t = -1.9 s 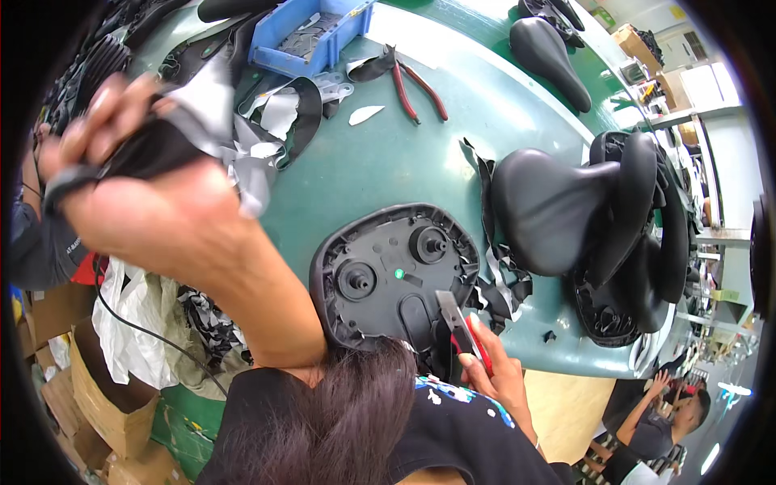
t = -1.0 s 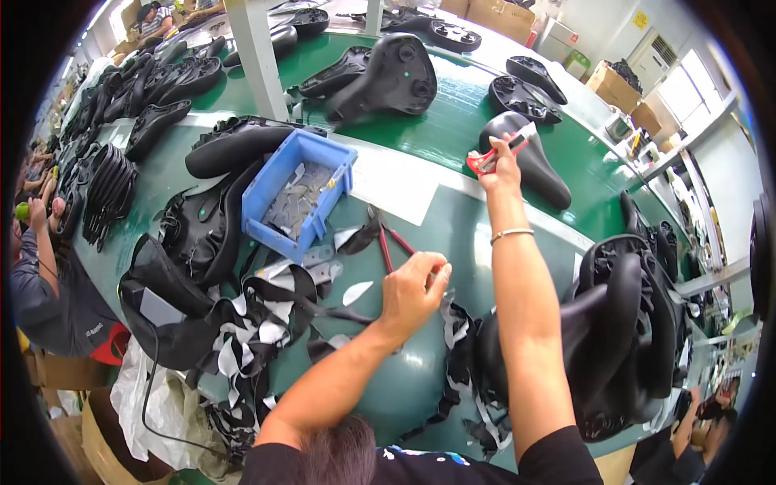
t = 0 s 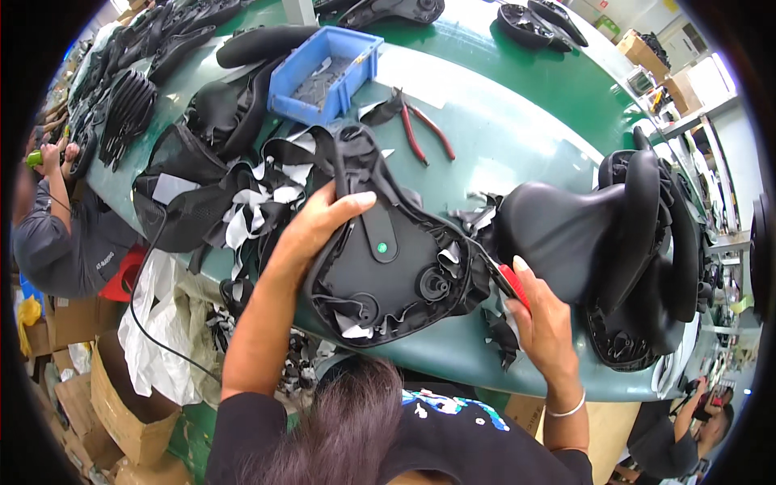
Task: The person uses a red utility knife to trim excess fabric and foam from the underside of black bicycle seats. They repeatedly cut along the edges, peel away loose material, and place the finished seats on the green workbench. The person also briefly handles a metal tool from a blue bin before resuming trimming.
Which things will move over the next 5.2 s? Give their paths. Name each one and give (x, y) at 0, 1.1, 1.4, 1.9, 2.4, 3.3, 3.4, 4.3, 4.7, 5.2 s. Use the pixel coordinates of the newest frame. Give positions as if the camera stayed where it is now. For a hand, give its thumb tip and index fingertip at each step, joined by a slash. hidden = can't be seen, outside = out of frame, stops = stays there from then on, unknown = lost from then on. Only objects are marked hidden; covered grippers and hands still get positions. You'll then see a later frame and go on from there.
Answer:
red utility knife: (509, 284) (566, 235) (504, 262) (490, 274) (479, 308) (493, 235) (456, 228) (490, 249) (493, 226) (510, 283)
black bicycle seat: (388, 255) (384, 281) (386, 296) (394, 284) (396, 293) (402, 290) (406, 293) (402, 270) (430, 293) (424, 316)
black and white fabric strip: hidden (521, 244) (458, 255) (342, 149) (383, 211) hidden hidden hidden hidden hidden
black and white fabric strip: hidden hidden hidden hidden hidden hidden hidden (451, 224) (399, 226) (477, 265)
left hand: (373, 195)/(381, 182) (332, 254)/(292, 226) (443, 253)/(430, 256) (383, 148)/(413, 155) (403, 227)/(386, 232) (437, 243)/(414, 200) (442, 243)/(416, 202) (456, 221)/(450, 218) (362, 209)/(379, 212) (456, 298)/(444, 282)
right hand: (505, 304)/(515, 259) (544, 244)/(558, 215) (492, 287)/(514, 233) (504, 306)/(503, 268) (485, 342)/(483, 303) (480, 258)/(497, 215) (459, 243)/(466, 207) (498, 283)/(498, 242) (517, 243)/(492, 214) (533, 311)/(519, 270)

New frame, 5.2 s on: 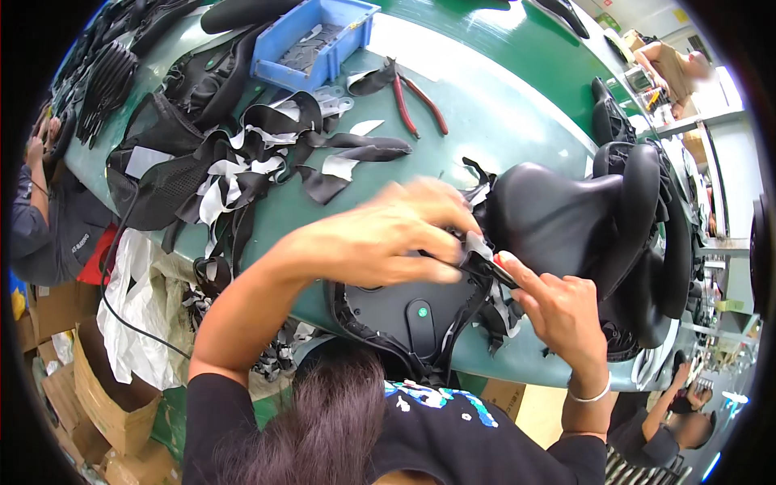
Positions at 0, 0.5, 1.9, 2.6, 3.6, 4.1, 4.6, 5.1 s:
red utility knife: (500, 267) (496, 316) outside (475, 230) (466, 230) (508, 240) (478, 272) (485, 219)
black bicycle seat: hidden hidden outside (380, 218) (371, 247) (376, 262) (390, 250) (386, 219)
black and white fabric strip: (470, 246) (236, 191) hidden hidden hidden hidden hidden hidden
black and white fabric strip: hidden hidden hidden hidden hidden (442, 229) (367, 159) (388, 141)
left hand: (448, 281)/(435, 263) (367, 132)/(339, 125) (456, 147)/(449, 141) (366, 164)/(380, 152) (363, 206)/(357, 170) (431, 228)/(435, 220) (382, 138)/(396, 152) (349, 89)/(377, 110)
right hand: (522, 296)/(510, 253) (467, 340)/(506, 295) outside (465, 242)/(468, 216) (444, 248)/(467, 195) (494, 263)/(519, 213) (476, 293)/(488, 253) (499, 245)/(489, 208)

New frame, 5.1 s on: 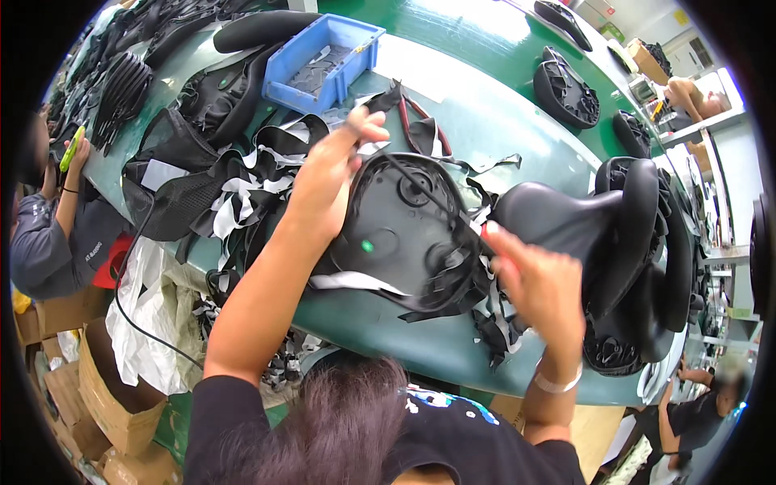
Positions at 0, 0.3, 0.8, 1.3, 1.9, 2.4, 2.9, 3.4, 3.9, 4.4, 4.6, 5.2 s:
red utility knife: (487, 239) (479, 226) (518, 284) (523, 334) (591, 106) (543, 98) (517, 276) (471, 293) (468, 243) (518, 284) (488, 279) (485, 293)
black bicycle seat: (394, 236) (451, 9) stops
black bicycle seat: (566, 90) (566, 90) (566, 90) (566, 90) (566, 90) (525, 60) (378, 240) (385, 254) (381, 277) (389, 293) (394, 291) (406, 287)
black and white fabric strip: (394, 164) (316, 242) (468, 241) (284, 184) hidden hidden hidden hidden hidden hidden hidden hidden
black and white fabric strip: hidden hidden hidden hidden hidden hidden hidden hidden hidden (447, 268) (464, 244) (380, 184)
left hand: (356, 113)/(384, 133) (235, 234)/(261, 294) (456, 252)/(444, 236) (378, 145)/(371, 131) (418, 83)/(424, 95) (459, 152)/(459, 155) (379, 169)/(384, 170) (390, 185)/(381, 186) (354, 225)/(339, 212) (448, 269)/(439, 257) (468, 258)/(445, 257) (427, 196)/(439, 227)
right hand: (501, 264)/(491, 228) (508, 243)/(482, 218) (533, 307)/(524, 268) (498, 347)/(531, 314) (573, 100)/(575, 100) (539, 80)/(538, 84) (506, 293)/(521, 250) (476, 320)/(472, 279) (451, 269)/(476, 214) (497, 302)/(527, 255) (496, 308)/(496, 271) (482, 320)/(497, 279)

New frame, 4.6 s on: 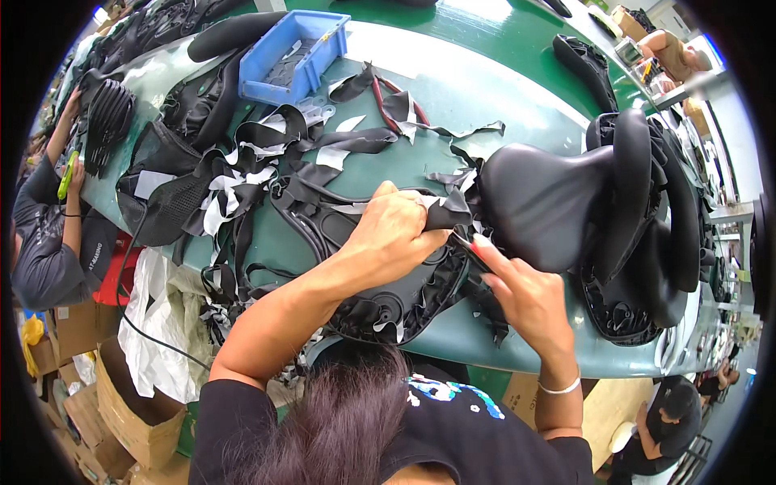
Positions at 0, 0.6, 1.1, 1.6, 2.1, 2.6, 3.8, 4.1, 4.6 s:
red utility knife: (475, 246) (474, 261) (471, 246) (472, 243) (475, 237) (474, 222) (493, 255) (496, 257) (550, 275)
black bicycle seat: (378, 269) (374, 257) (374, 257) (358, 212) (369, 208) (393, 270) (393, 270) (393, 270) (404, 282)
black and white fabric strip: (444, 212) (334, 156) (409, 168) (306, 119) (349, 113) (313, 263) (177, 179) (416, 154) (376, 204)
left hand: (449, 226)/(426, 228) (382, 160)/(401, 191) (419, 165)/(391, 171) (276, 93)/(334, 98) (407, 159)/(391, 153) (377, 301)/(357, 309) (193, 193)/(219, 191) (418, 153)/(418, 181) (377, 199)/(365, 202)
right hand: (489, 277)/(481, 236) (475, 290)/(485, 245) (470, 275)/(478, 230) (488, 273)/(483, 234) (489, 262)/(488, 221) (500, 236)/(478, 205) (525, 285)/(495, 238) (518, 292)/(503, 245) (541, 284)/(561, 246)

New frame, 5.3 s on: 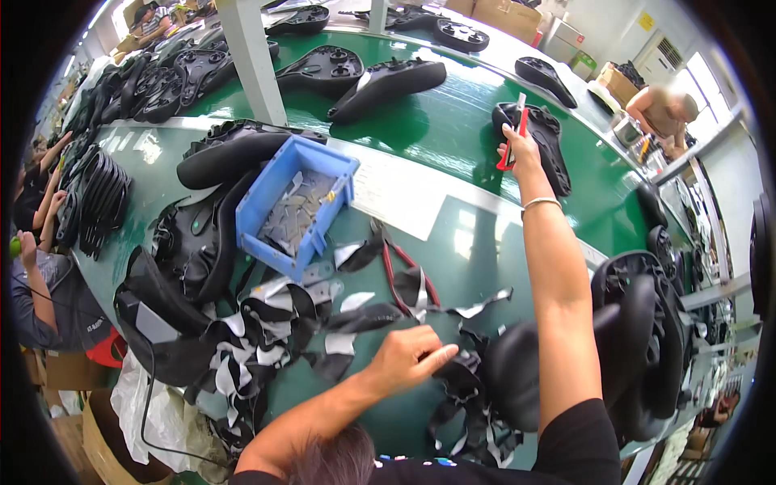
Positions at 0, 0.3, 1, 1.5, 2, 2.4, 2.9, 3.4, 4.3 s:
red utility knife: (514, 136) (505, 145) (496, 422) (471, 470) (506, 393) (474, 417) (483, 406) (473, 388) (491, 423)
black bicycle seat: (536, 143) (495, 133) (398, 432) (388, 441) (393, 441) (392, 441) (397, 424) (416, 444) (419, 438)
black and white fabric strip: hidden hidden hidden hidden (473, 404) (440, 412) (435, 384) (382, 417) (296, 326)
left hand: (451, 350)/(435, 356) (443, 334)/(434, 345) (414, 393)/(406, 356) (377, 409)/(367, 376) (373, 419)/(352, 394) (448, 420)/(436, 412) (426, 383)/(430, 375) (345, 402)/(382, 401) (307, 281)/(318, 273)
right hand: (502, 126)/(510, 126) (491, 138)/(497, 140) (502, 434)/(496, 418) (470, 481)/(480, 454) (486, 414)/(506, 380) (490, 439)/(486, 419) (484, 428)/(486, 400) (502, 393)/(477, 380) (508, 444)/(496, 415)

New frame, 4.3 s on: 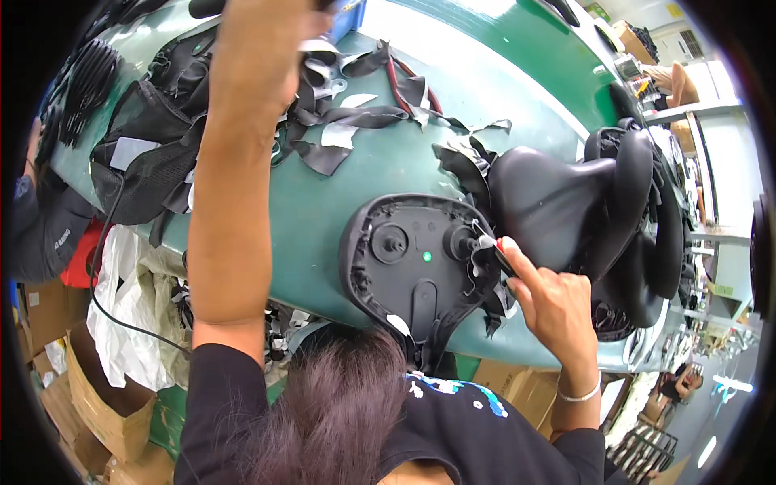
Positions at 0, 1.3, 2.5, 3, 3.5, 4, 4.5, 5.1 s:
red utility knife: (501, 252) (503, 239) (511, 280) (486, 301) (504, 143) (555, 98) (527, 193) (497, 245)
black bicycle seat: (418, 269) (420, 208) (415, 213) (415, 213) (405, 177) (489, 0) stops
black bicycle seat: outside outside hidden hidden outside outside (407, 169) (391, 228)
left hand: outside/(354, 3) (396, 275)/(417, 314) (418, 269)/(421, 259) (434, 232)/(431, 224) (240, 20)/(226, 19) outside (388, 237)/(389, 206) (421, 159)/(401, 150)
right hand: (519, 284)/(508, 239) (500, 239)/(502, 215) (492, 294)/(513, 256) (507, 321)/(487, 290) (473, 158)/(490, 147) (542, 89)/(537, 91) (491, 207)/(500, 187) (503, 269)/(483, 229)

